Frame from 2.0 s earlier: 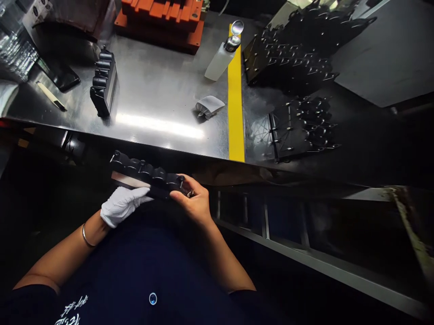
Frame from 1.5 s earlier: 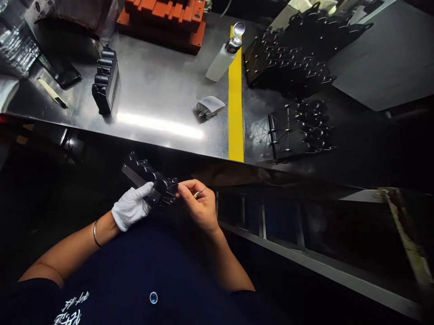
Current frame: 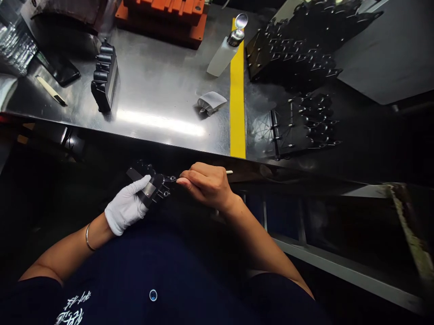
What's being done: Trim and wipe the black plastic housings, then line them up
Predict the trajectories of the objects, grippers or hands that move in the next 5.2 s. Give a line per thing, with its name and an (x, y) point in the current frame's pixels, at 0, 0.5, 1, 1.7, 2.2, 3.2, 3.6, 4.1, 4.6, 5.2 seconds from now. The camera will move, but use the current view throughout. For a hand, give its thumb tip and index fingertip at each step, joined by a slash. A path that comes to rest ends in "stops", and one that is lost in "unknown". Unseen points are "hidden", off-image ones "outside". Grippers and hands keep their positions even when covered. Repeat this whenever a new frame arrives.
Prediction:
black plastic housing: (149, 182) (158, 189) (140, 172) (146, 176) (146, 177) (148, 177) (148, 177) (147, 179) (139, 175) (132, 170)
slim trimming knife: (203, 176) (203, 194) (173, 177) (176, 183) (179, 185) (180, 186) (180, 187) (191, 175) (173, 187) (193, 178)
left hand: (147, 180)/(154, 174) (151, 183)/(157, 179) (145, 177)/(152, 171) (144, 177)/(150, 170) (147, 179)/(153, 173) (150, 180)/(154, 174) (151, 181)/(154, 177) (156, 188)/(153, 186) unknown
right hand: (178, 179)/(184, 184) (185, 201)/(199, 211) (172, 178)/(166, 184) (177, 185)/(168, 185) (177, 186)/(169, 186) (178, 188)/(169, 187) (179, 189)/(169, 188) (187, 174)/(177, 175) (173, 188)/(168, 199) (183, 175)/(183, 173)

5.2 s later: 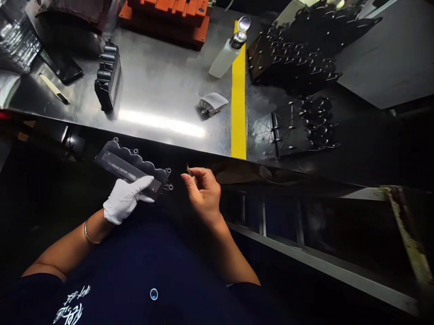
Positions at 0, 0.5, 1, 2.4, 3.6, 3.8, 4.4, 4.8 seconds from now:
black plastic housing: (133, 169) (129, 169) (148, 179) (162, 176) (157, 203) stops
slim trimming knife: (193, 178) (194, 193) (208, 185) (186, 190) (171, 186) stops
left hand: (155, 177)/(151, 175) (153, 178)/(151, 179) (161, 185)/(163, 182) (155, 173)/(152, 178) (162, 188)/(157, 194) stops
right hand: (183, 174)/(184, 173) (173, 181)/(172, 190) (169, 213)/(185, 197) (163, 189)/(167, 166) (175, 184)/(172, 194) (172, 189)/(174, 203) (174, 188)/(179, 204) (174, 189)/(180, 205)

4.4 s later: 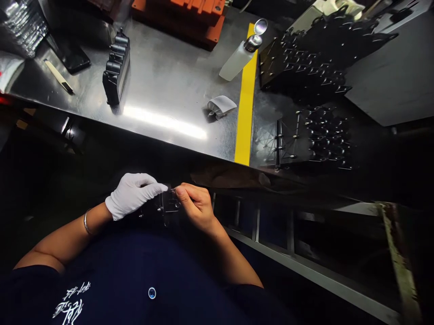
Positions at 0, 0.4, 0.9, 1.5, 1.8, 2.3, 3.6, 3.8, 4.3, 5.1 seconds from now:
black plastic housing: (161, 203) (161, 203) (162, 205) (162, 206) (163, 209) (161, 199) (155, 192) (157, 187) (166, 190) (171, 103)
slim trimming knife: (174, 190) (174, 190) (178, 200) (178, 202) (185, 209) (184, 198) (175, 188) (177, 186) (196, 199) (195, 148)
left hand: (166, 186)/(158, 194) (166, 186)/(158, 194) (168, 190)/(157, 196) (168, 190)/(158, 197) (169, 194)/(160, 200) (170, 177)/(158, 187) (163, 162)/(154, 181) (162, 162)/(149, 179) (170, 168)/(158, 179) (174, 135)/(181, 110)
right hand: (177, 189)/(181, 205) (177, 190)/(182, 206) (186, 196)/(183, 210) (181, 200)/(185, 215) (184, 229)/(184, 219) (177, 209)/(181, 203) (178, 189)/(176, 200) (182, 188)/(177, 197) (189, 212)/(187, 212) (202, 122)/(198, 125)

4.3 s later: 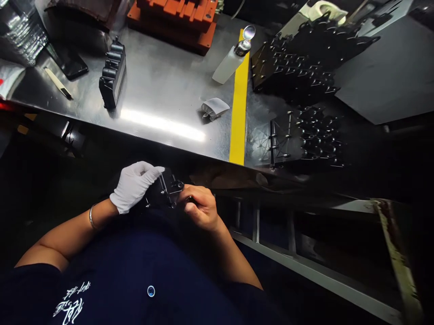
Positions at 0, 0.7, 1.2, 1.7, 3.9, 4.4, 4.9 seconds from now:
black plastic housing: (161, 190) (166, 106) (136, 76) (123, 70) stops
black plastic housing: hidden hidden hidden (270, 64) (162, 124) (162, 133) (164, 146)
slim trimming knife: (190, 198) (190, 149) (264, 85) hidden hidden hidden hidden
folded gray wiping cloth: (215, 109) (215, 109) (215, 109) (215, 109) (252, 40) (254, 35) (179, 120)
left hand: (164, 168)/(154, 179) (169, 137)/(175, 113) (139, 93)/(135, 91) (159, 111)/(159, 97) (161, 142)/(141, 122) (160, 145)/(159, 144) (170, 153)/(170, 152)
right hand: (183, 210)/(182, 211) (195, 124)/(192, 127) (259, 89)/(259, 85) (268, 68)/(282, 67) (249, 51)/(262, 38) (241, 45)/(252, 38) (176, 131)/(176, 119)

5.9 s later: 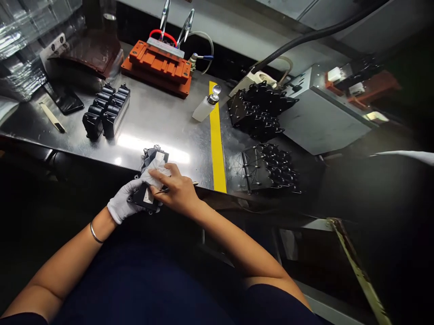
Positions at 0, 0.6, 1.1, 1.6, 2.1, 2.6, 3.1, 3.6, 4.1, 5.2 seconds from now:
black plastic housing: (152, 179) (151, 178) (153, 180) (134, 205) (135, 206) (154, 187) stops
slim trimming knife: (183, 185) (195, 175) (191, 179) (186, 183) (185, 182) (186, 168) (192, 173) (193, 174) (195, 181) (190, 190)
folded gray wiping cloth: (156, 173) (165, 157) (188, 149) stops
left hand: (147, 181)/(158, 182) (145, 183)/(156, 185) (148, 179)/(152, 180) (135, 198)/(147, 214) (143, 208)/(146, 220) (151, 185)/(148, 180) stops
right hand: (156, 178)/(155, 162) (166, 165)/(166, 152) (196, 149)/(197, 146) (173, 173)/(165, 181) (171, 174)/(167, 181) (180, 163)/(179, 167) (172, 163)/(174, 169) (174, 166)/(175, 172) (171, 178)/(174, 182) (172, 183)/(173, 188)

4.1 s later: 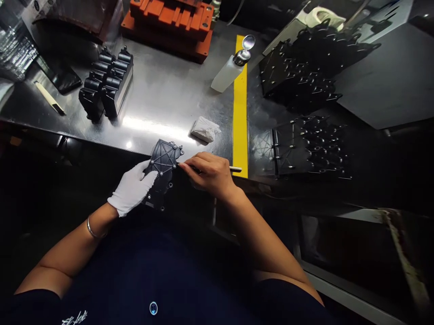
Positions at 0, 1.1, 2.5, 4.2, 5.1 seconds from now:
black plastic housing: (161, 173) (160, 173) hidden hidden (110, 176)
slim trimming knife: (209, 166) (203, 176) (165, 199) (175, 196) (176, 204)
right hand: (181, 163)/(185, 168) (182, 168)/(183, 174) (167, 206)/(159, 199) (166, 194)/(165, 187) (168, 203)/(166, 198)

